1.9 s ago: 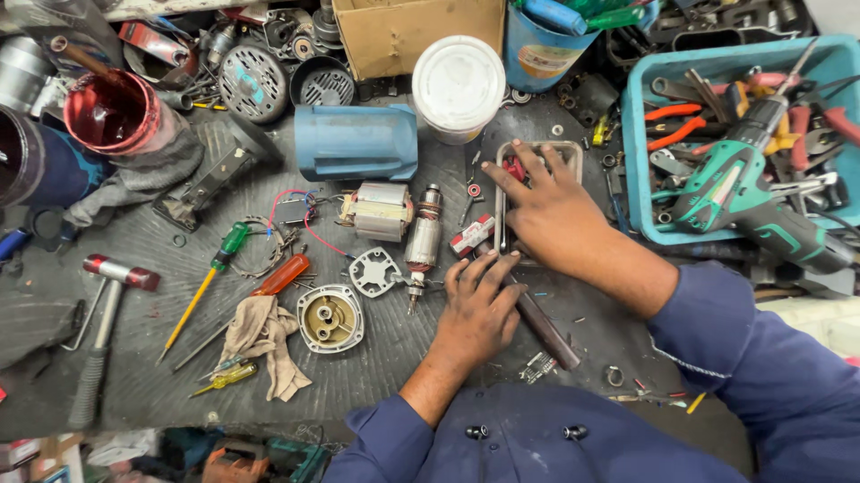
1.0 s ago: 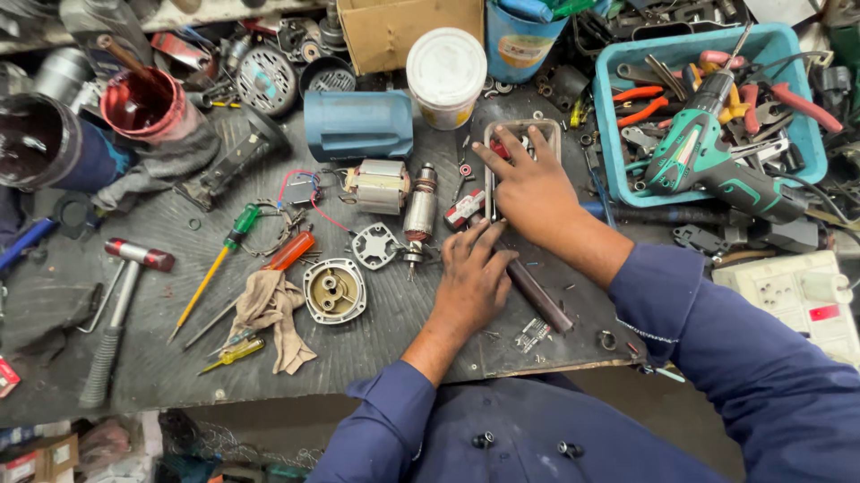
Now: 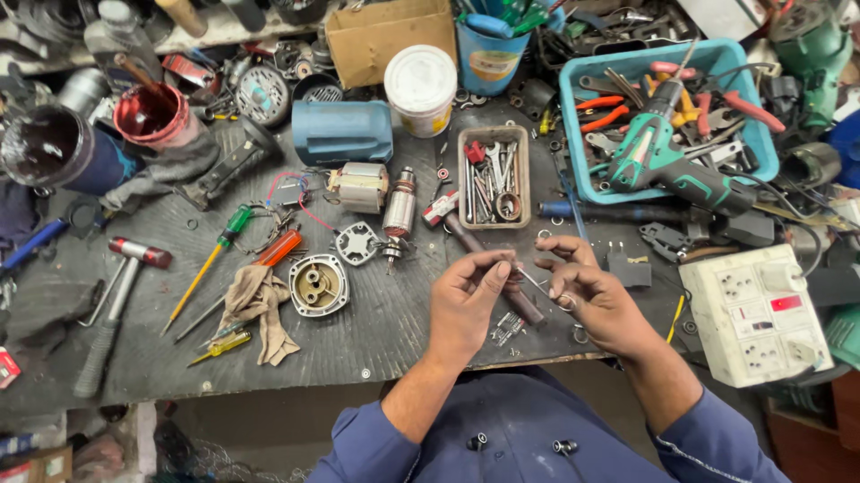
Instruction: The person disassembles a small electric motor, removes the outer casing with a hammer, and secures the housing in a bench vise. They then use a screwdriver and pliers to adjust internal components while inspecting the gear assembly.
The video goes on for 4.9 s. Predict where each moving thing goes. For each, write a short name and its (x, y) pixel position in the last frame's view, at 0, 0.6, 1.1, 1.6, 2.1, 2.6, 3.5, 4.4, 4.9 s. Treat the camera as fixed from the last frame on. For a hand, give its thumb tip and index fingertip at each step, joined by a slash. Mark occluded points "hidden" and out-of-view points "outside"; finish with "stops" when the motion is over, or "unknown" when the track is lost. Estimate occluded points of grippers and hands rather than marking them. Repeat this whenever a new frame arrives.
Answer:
green and black cordless drill: (658, 157) (658, 157) (658, 157) (658, 157) (658, 157) (653, 154) (562, 263) stops
red-handled circlip pliers: (718, 91) (718, 91) (718, 91) (718, 91) (718, 91) (718, 91) (718, 91) (483, 315) (313, 411)
thin metal pick with ring handle: (540, 287) (516, 307) (418, 332) (404, 349) (417, 342) (430, 328) (418, 336) (364, 386) outside
left hand: (501, 268)/(508, 256) (482, 287)/(484, 273) (394, 301)/(402, 296) (367, 301)/(366, 301) (417, 343)/(433, 317) (443, 328)/(456, 308) (436, 324)/(446, 305) (380, 382)/(390, 356) outside
right hand: (552, 299)/(555, 297) (541, 327)/(535, 319) (430, 347)/(425, 324) (402, 364)/(407, 353) (429, 344)/(429, 335) (647, 200)/(681, 135) (726, 135)/(756, 116) (536, 320)/(541, 295) (186, 417)/(195, 401)

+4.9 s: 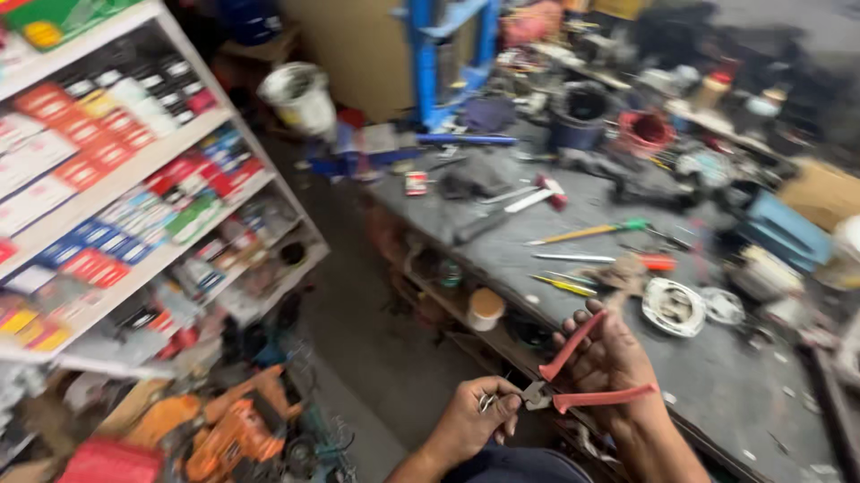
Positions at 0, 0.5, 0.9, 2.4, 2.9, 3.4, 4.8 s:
red-handled circlip pliers: (559, 385) (440, 350) (391, 256) (349, 217) (340, 223) (337, 176) (340, 172)
thin metal pick with ring handle: (486, 400) (379, 365) (329, 275) (354, 113) (358, 107) (345, 94) (259, 64)
left hand: (516, 397)/(521, 403) (402, 357)/(411, 362) (354, 274)/(361, 270) (338, 152)/(358, 137) (340, 132)/(355, 124) (331, 121)/(344, 106) (265, 70)/(310, 66)
right hand: (621, 306)/(589, 302) (435, 337)/(450, 246) (383, 198)/(382, 141) (292, 143)/(376, 127) (270, 150)/(364, 140) (246, 100)/(348, 77) (247, 104)/(316, 99)

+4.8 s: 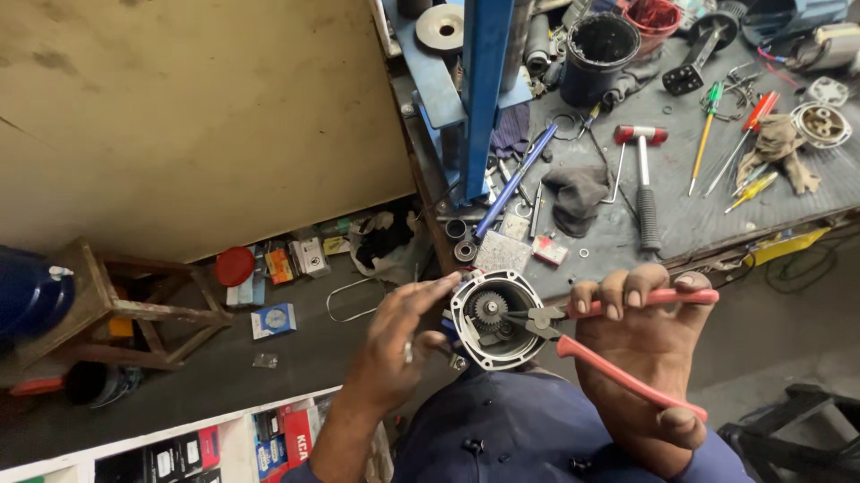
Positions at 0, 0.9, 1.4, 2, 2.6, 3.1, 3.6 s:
red-handled circlip pliers: (580, 330) (568, 341) (560, 357) (555, 367) (571, 360) (568, 353) (570, 372)
thin metal pick with ring handle: (407, 347) (394, 335) (481, 266) (517, 265) (467, 262) (382, 285) (396, 279)
left hand: (444, 344)/(445, 277) (430, 333)/(435, 300) (511, 357)/(517, 265) (495, 330)/(533, 276) (486, 326)/(505, 265) (402, 288)/(418, 242) (415, 280)/(429, 269)
right hand: (678, 419)/(684, 307) (664, 459)/(699, 316) (598, 463)/(701, 365) (634, 443)/(673, 382) (634, 461)/(696, 372) (636, 472)/(706, 353) (725, 407)/(678, 383)

